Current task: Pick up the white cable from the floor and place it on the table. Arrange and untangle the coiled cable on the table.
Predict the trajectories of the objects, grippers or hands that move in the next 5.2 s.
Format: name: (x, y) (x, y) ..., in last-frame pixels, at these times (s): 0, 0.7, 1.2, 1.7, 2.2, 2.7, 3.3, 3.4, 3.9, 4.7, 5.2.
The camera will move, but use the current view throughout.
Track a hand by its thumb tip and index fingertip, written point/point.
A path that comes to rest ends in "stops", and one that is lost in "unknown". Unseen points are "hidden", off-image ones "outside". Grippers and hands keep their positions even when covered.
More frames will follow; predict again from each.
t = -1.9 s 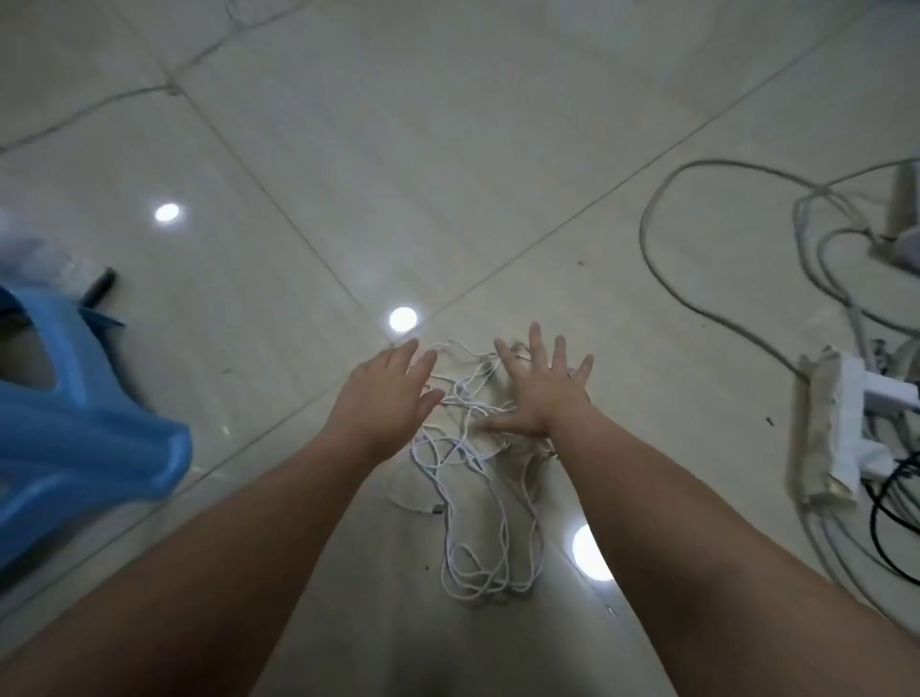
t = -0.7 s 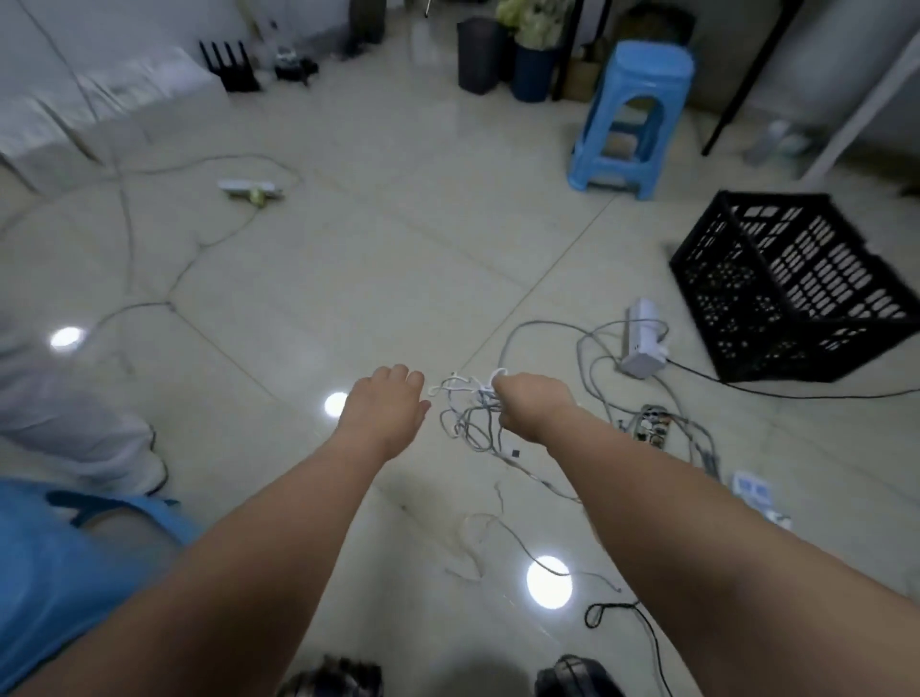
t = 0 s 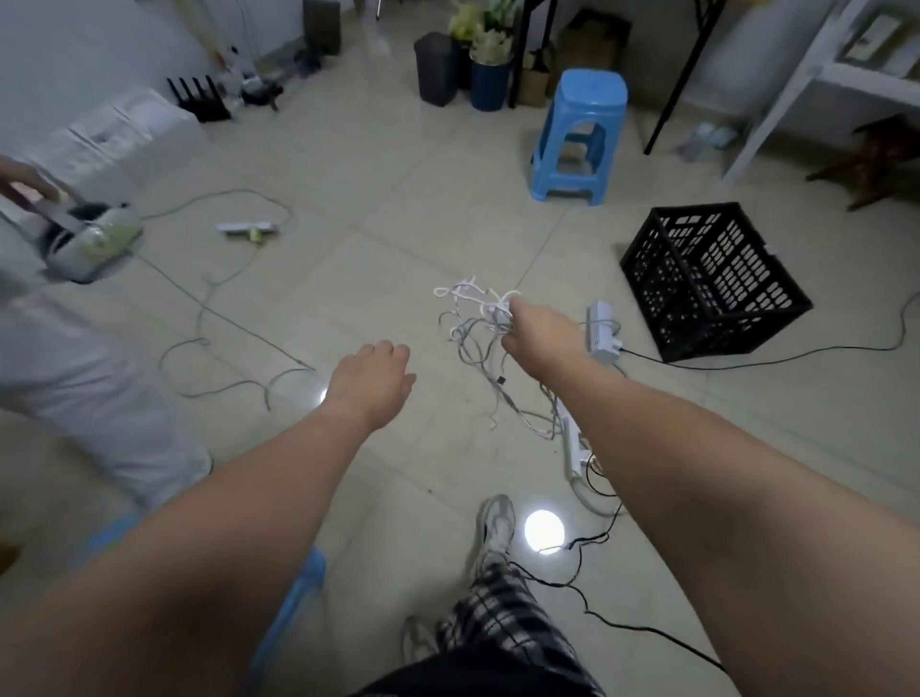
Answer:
white USB cable: (486, 328) (490, 140) (478, 4) outside outside outside outside outside outside outside outside
left hand: (411, 370)/(398, 352) (443, 213)/(431, 207) (434, 83)/(428, 80) (462, 16)/(458, 15) outside outside outside outside outside outside outside
right hand: (513, 329)/(517, 306) (508, 156)/(514, 151) (495, 25)/(502, 24) outside outside outside outside outside outside outside outside

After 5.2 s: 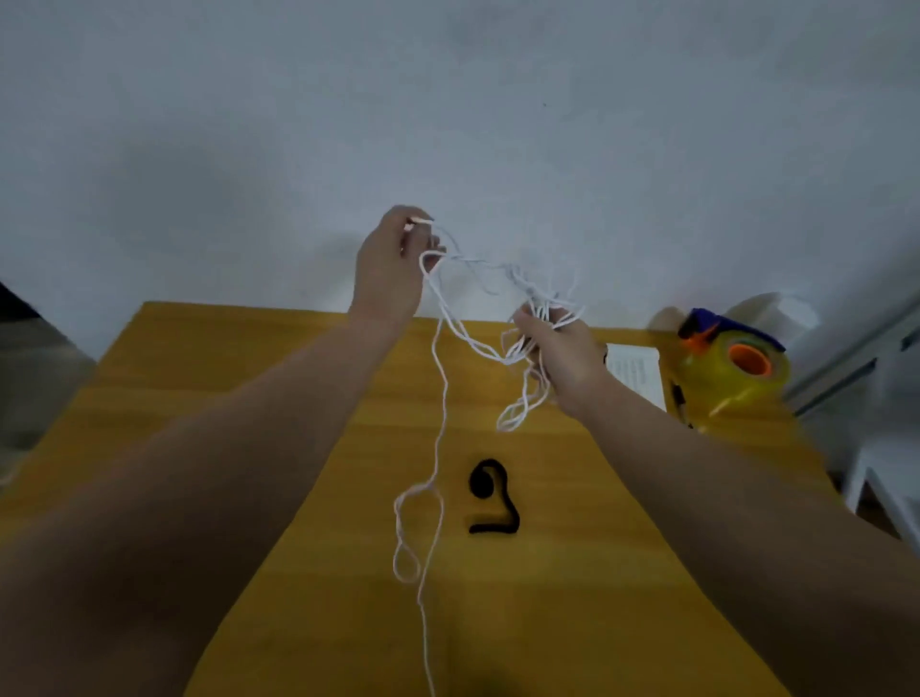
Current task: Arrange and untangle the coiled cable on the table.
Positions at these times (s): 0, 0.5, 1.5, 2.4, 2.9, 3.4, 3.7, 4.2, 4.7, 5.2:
white USB cable: (496, 309) (490, 409) (557, 519) (467, 531) (415, 567) (438, 572) (447, 581) (467, 597) (488, 580) (492, 642)
left hand: (419, 232)/(430, 231) (425, 366)/(434, 365) (403, 515)/(408, 542) (462, 487)/(485, 491) (414, 547)/(429, 532) (438, 544)/(451, 538) (454, 547)/(447, 523) (484, 578)/(490, 558) (395, 512)/(403, 510) (473, 542)/(486, 537)
right hand: (517, 316)/(518, 327) (499, 396)/(514, 413) (569, 523)/(576, 513) (452, 580)/(441, 556) (505, 578)/(479, 566) (505, 567)/(508, 541) (483, 563)/(481, 564) (494, 556)/(493, 502) (522, 564)/(526, 546) (483, 634)/(470, 563)

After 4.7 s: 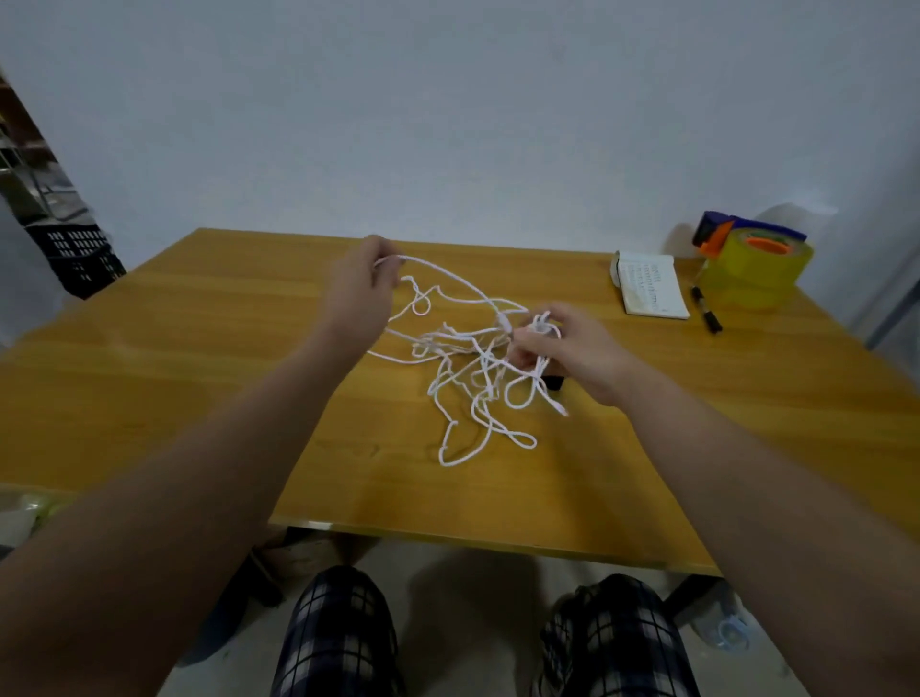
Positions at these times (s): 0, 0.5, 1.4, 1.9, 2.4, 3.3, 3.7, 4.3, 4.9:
white USB cable: (482, 356) (479, 379) (487, 380) (492, 380) (500, 380) (499, 386) (516, 325) (497, 280) (493, 289)
left hand: (388, 253)/(397, 259) (456, 217)/(470, 223) (500, 304)/(492, 306) (480, 270)/(486, 282) (403, 226)/(413, 228) (496, 305)/(494, 321) (471, 179)/(494, 187) (380, 196)/(384, 193) (399, 242)/(390, 264)
right hand: (517, 341)/(523, 332) (469, 370)/(462, 322) (518, 292)/(493, 299) (512, 285)/(537, 322) (618, 336)/(626, 361) (515, 264)/(504, 280) (575, 170)/(561, 177) (664, 201)/(655, 208) (666, 97)/(647, 106)

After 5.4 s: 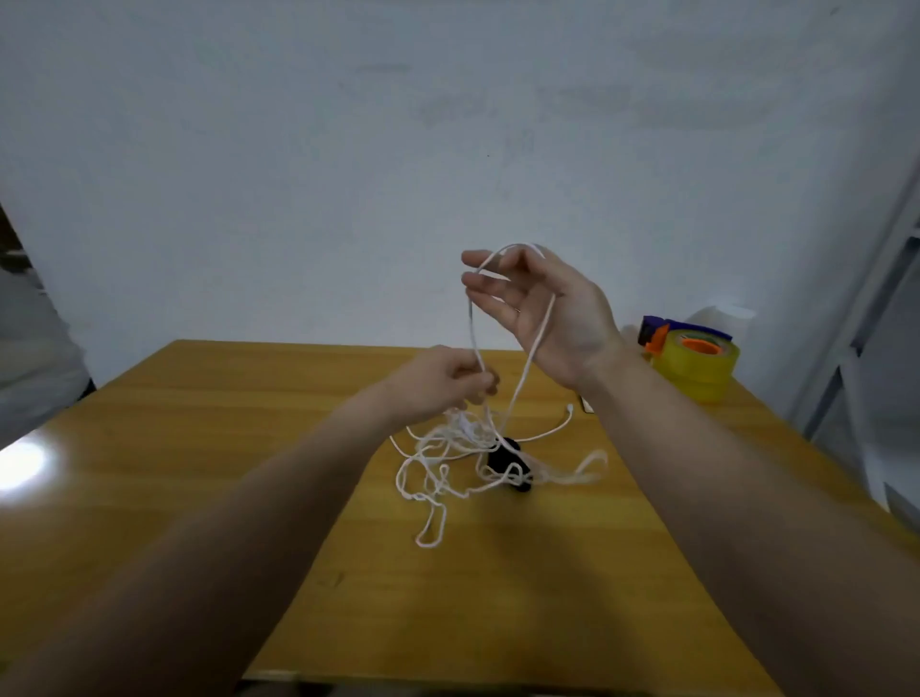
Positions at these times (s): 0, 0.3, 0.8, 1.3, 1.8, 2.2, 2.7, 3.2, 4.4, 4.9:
white USB cable: (467, 443) (453, 413) (478, 444) (484, 448) (509, 496) (507, 497) (510, 499) (504, 501) (508, 492) (503, 489)
left hand: (490, 378)/(498, 379) (451, 290)/(470, 307) (420, 291)/(427, 311) (500, 394)/(484, 412) (438, 382)/(437, 397) (494, 355)/(489, 384) (470, 366)/(464, 396) (430, 327)/(436, 338) (490, 366)/(456, 405) (476, 372)/(455, 408)
right hand: (516, 251)/(504, 266) (490, 354)/(496, 335) (516, 408)/(520, 420) (511, 407)/(530, 400) (553, 478)/(577, 405) (497, 396)/(497, 383) (549, 338)/(556, 372) (506, 440)/(496, 438) (513, 380)/(519, 387) (517, 356)/(538, 382)

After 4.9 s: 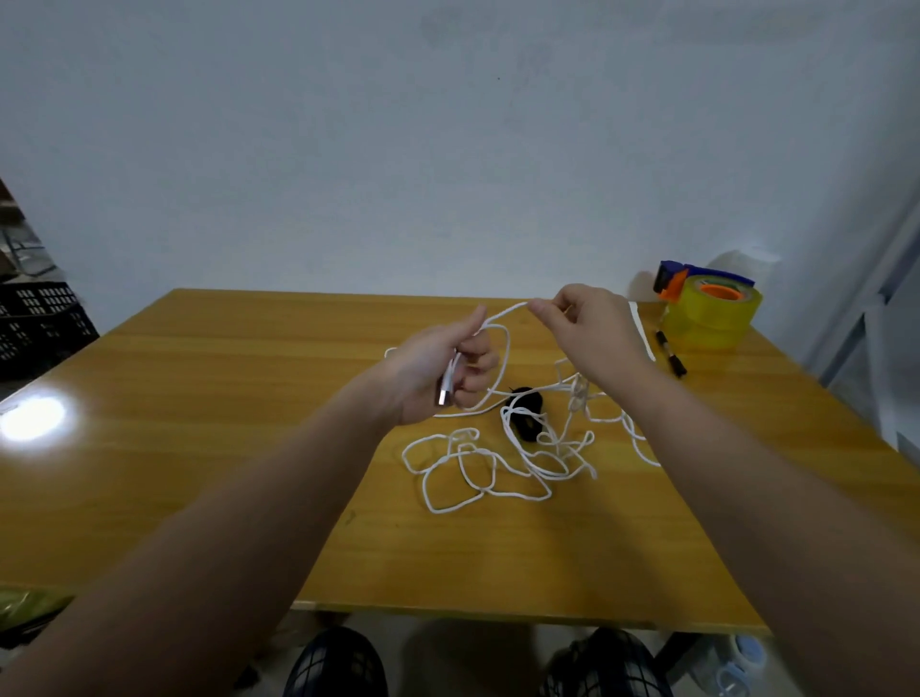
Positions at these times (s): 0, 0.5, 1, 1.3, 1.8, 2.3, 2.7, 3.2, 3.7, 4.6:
white USB cable: (513, 431) (494, 454) (494, 457) (489, 467) (493, 461) (493, 458) (488, 448) (493, 451) (499, 415) (466, 411)
left hand: (487, 311)/(464, 348) (444, 256)/(459, 263) (454, 273)/(464, 296) (492, 270)/(478, 297) (436, 296)/(443, 322) (499, 321)/(490, 357) (498, 300)/(473, 345) (498, 326)/(490, 361) (406, 301)/(416, 332) (425, 263)/(425, 301)
right hand: (529, 294)/(551, 323) (509, 409)/(500, 397) (495, 370)/(483, 354) (485, 380)/(504, 403) (500, 386)/(480, 379) (491, 356)/(500, 339) (500, 343)/(499, 372) (493, 333)/(506, 367) (515, 351)/(549, 357) (499, 365)/(497, 350)

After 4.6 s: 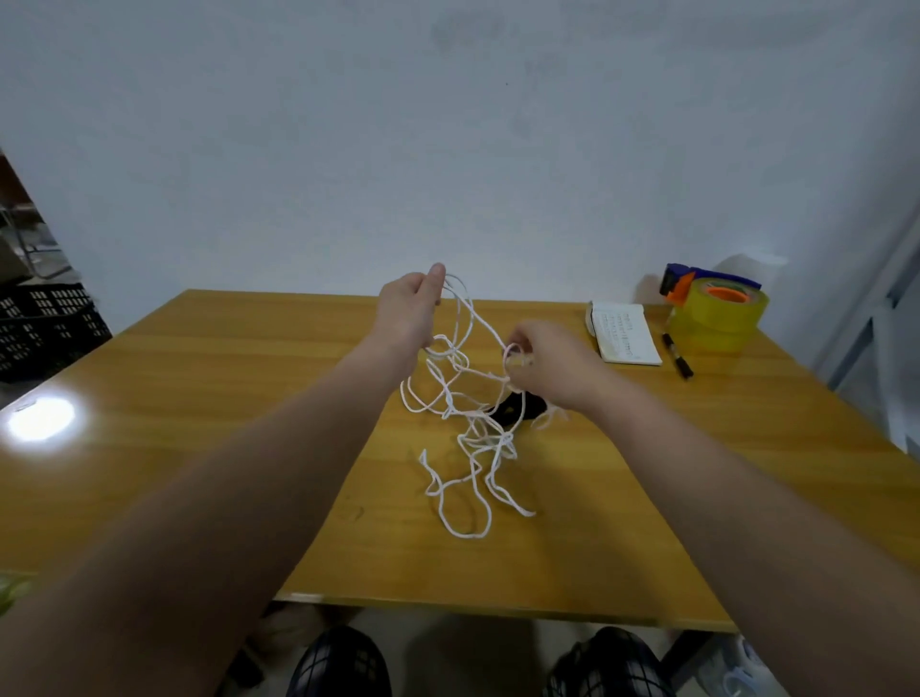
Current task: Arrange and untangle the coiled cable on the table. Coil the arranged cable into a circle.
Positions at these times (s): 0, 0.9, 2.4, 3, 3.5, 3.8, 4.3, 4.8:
white USB cable: (474, 410) (508, 422) (526, 432) (555, 411) (548, 401) (553, 435) (552, 438) (533, 425)
left hand: (436, 263)/(435, 300) (454, 269)/(462, 304) (425, 248)/(435, 284) (415, 284)/(428, 319) (378, 317)/(400, 342) (422, 303)/(427, 332) (496, 312)/(488, 352) (487, 306)/(491, 348)
right hand: (508, 364)/(505, 349) (546, 348)/(551, 351) (495, 371)/(519, 378) (558, 326)/(549, 360) (628, 360)/(602, 362) (562, 354)/(563, 341) (524, 313)/(503, 327) (534, 300)/(532, 342)

